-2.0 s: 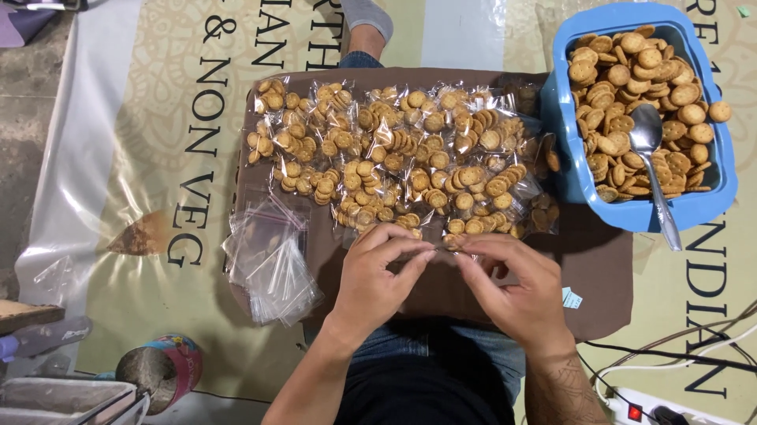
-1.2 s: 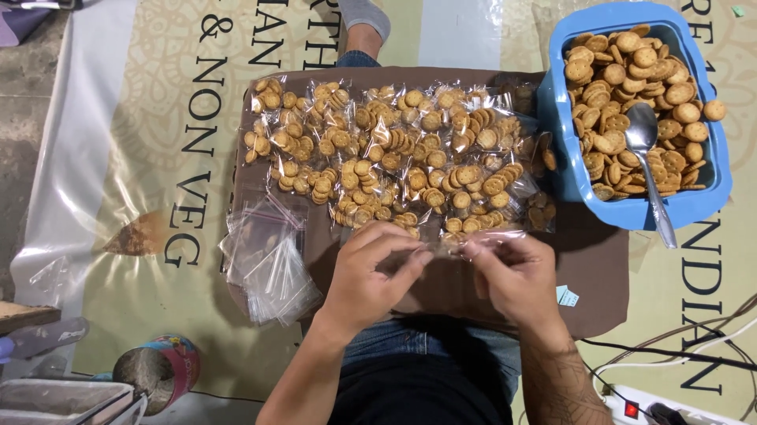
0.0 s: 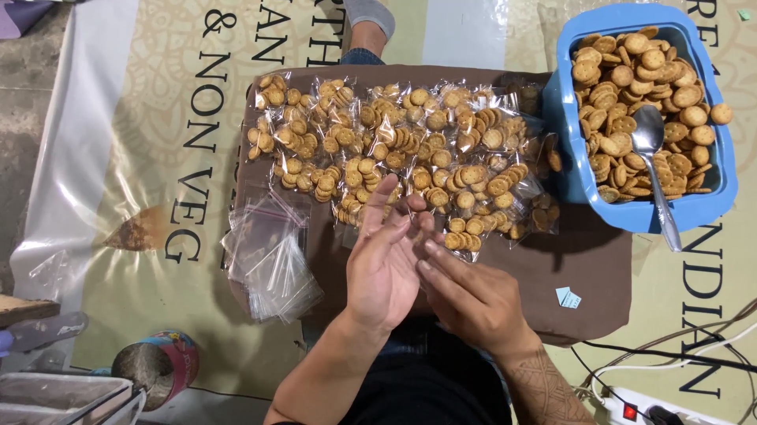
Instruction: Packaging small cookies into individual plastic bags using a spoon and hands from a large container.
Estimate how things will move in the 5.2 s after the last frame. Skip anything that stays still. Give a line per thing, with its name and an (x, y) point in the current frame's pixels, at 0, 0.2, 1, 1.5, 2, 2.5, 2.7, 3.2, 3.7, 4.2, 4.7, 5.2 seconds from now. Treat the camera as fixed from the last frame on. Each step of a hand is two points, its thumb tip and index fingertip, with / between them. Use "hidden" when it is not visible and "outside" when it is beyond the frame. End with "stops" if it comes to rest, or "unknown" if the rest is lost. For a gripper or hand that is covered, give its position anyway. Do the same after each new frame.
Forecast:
metal spoon: (655, 178) (655, 178) (655, 178) (655, 178) (655, 178) (696, 165) (700, 187) (698, 189) (686, 187) (705, 190) (702, 200) (594, 263)
small clear plastic cookie bag: (409, 238) (413, 242) (406, 231) (397, 230) (368, 235) (367, 238) (362, 231) (364, 230) (366, 232) (365, 234) (373, 234) (413, 221)
left hand: (404, 223)/(393, 181) (437, 241)/(386, 171) (425, 207)/(397, 182) (382, 189)/(380, 176) (348, 199)/(347, 181) (344, 202)/(347, 185) (332, 198)/(340, 189) (327, 195)/(341, 186) (330, 199)/(345, 191) (326, 202)/(345, 192) (335, 199)/(352, 191) (373, 184)/(407, 180)
right hand: (426, 280)/(421, 266) (443, 287)/(438, 264) (427, 280)/(428, 251) (571, 239)/(583, 231) (666, 214)/(698, 209) (738, 177)/(718, 172) outside/(716, 187) (737, 175)/(724, 193) (718, 177)/(713, 187) outside/(737, 209) outside/(738, 220) (663, 262)/(631, 280)

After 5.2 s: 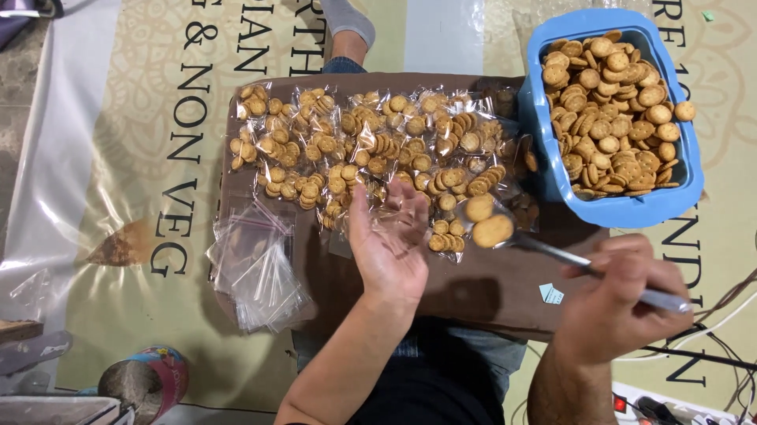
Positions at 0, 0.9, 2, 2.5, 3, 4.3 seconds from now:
metal spoon: (570, 259) (616, 226) (671, 192) (692, 194) (599, 219) (613, 194)
small clear plastic cookie bag: (396, 224) (401, 237) (383, 233) (381, 234) (389, 230) (402, 244)
left hand: (355, 189)/(390, 184) (373, 197)/(379, 195) (357, 197)/(366, 191) (353, 201)/(364, 195) (362, 193)/(366, 194) (365, 204)/(389, 190)
right hand: (634, 254)/(606, 273) (673, 273)/(650, 266) (715, 199)/(707, 202) (736, 209)/(724, 207) (648, 234)/(638, 239) (598, 223)/(607, 219)

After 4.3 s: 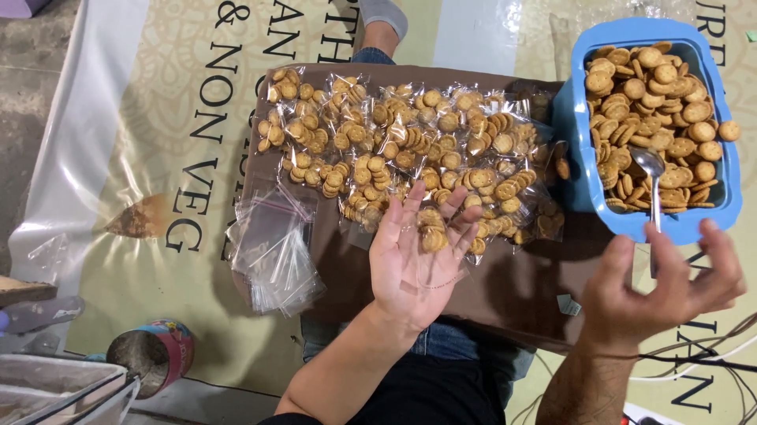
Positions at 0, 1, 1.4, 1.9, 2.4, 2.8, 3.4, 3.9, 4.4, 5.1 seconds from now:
small clear plastic cookie bag: (431, 242) (466, 239) (465, 234) (462, 236) (463, 244) (470, 237) (481, 230) (477, 233) (453, 217) (470, 199)
left hand: (396, 198)/(422, 186) (467, 258)/(462, 230) (462, 254)/(454, 222) (459, 257)/(447, 223) (467, 263)/(454, 226) (454, 241)/(452, 229) (458, 261)/(436, 227) (455, 249)/(435, 239) (432, 226)/(438, 198) (291, 211)/(275, 193)
right hand: (633, 238)/(644, 234) (488, 230)/(485, 232) (464, 252)/(470, 239) (462, 250)/(471, 234) (469, 248)/(471, 229) (487, 235)/(486, 227) (479, 241)/(489, 257) (486, 246)/(495, 250) (461, 223)/(455, 218) (447, 213)/(440, 195)

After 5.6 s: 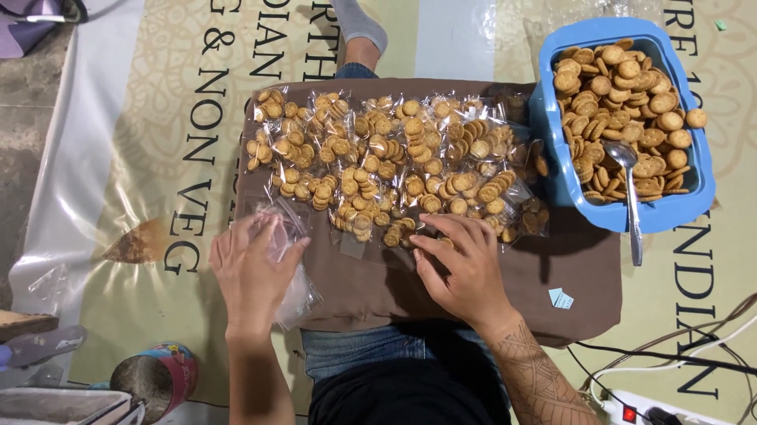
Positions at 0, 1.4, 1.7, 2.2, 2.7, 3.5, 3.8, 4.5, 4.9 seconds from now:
small clear plastic cookie bag: (274, 236) (406, 281) (441, 245) (450, 253) (434, 252) (450, 254) (420, 266) (402, 247) (396, 239)
left hand: (302, 238)/(278, 224) (428, 273)/(403, 266) (437, 260)/(437, 246) (438, 259)/(436, 255) (430, 260)/(427, 251) (439, 276)/(362, 205) (441, 284)/(401, 201) (426, 239)/(376, 179) (405, 220)/(377, 198)
right hand: (417, 250)/(412, 241) (414, 281)/(414, 269) (449, 248)/(460, 243) (471, 257)/(485, 249) (442, 260)/(442, 249) (462, 264)/(453, 248) (448, 268)/(426, 256) (416, 299)/(411, 272) (407, 291)/(405, 269)

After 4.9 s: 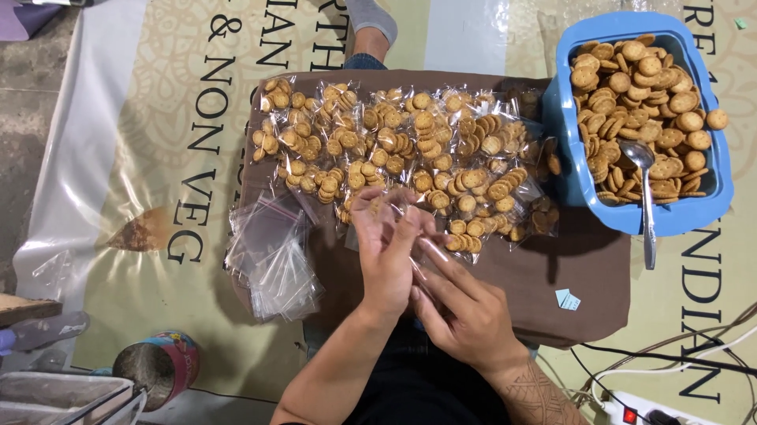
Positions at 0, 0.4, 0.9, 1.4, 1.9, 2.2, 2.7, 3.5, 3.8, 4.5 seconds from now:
metal spoon: (647, 199) (647, 199) (647, 199) (666, 201) outside outside outside (709, 170) (698, 174) (721, 176)
small clear plastic cookie bag: (405, 234) (389, 229) (357, 232) (342, 236) (340, 232) (339, 234) (340, 233) (346, 237) (348, 236) (363, 234)
left hand: (415, 214)/(386, 191) (374, 189)/(367, 185) (336, 187)/(339, 181) (318, 191)/(324, 189) (316, 190)/(320, 188) (316, 189)/(324, 189) (318, 189)/(324, 188) (324, 194)/(331, 195) (326, 195)/(332, 194) (338, 193)/(345, 195)
right hand: (414, 287)/(413, 264) (467, 296)/(464, 281) (654, 205)/(701, 188) (643, 242)/(666, 217) outside outside outside (726, 170)/(737, 170) (750, 171)/(726, 185) outside

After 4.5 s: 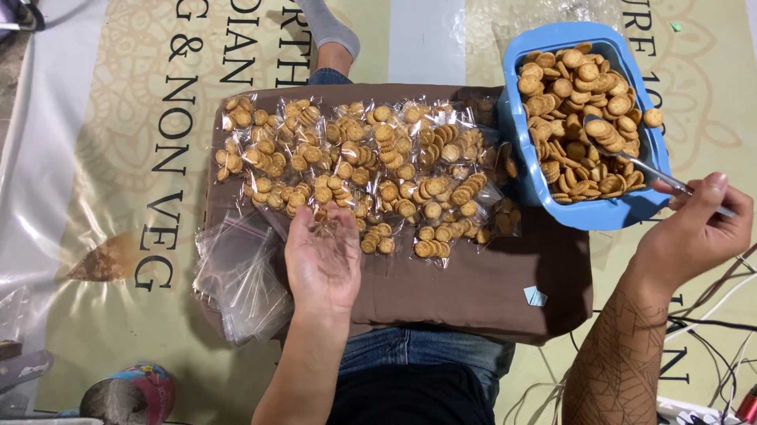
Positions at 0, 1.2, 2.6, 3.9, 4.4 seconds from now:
metal spoon: (654, 172) (457, 292) (442, 304) (437, 312) (588, 236)
small clear plastic cookie bag: (330, 248) (364, 228) stops
left hand: (302, 209)/(310, 210) (316, 197)/(321, 180) (319, 205)/(330, 190) (317, 209)/(327, 199) (323, 205)/(335, 194)
right hand: (722, 178)/(698, 190) (498, 290)/(495, 300) (452, 323)/(484, 334) (475, 350)/(496, 334) (643, 275)/(633, 288)

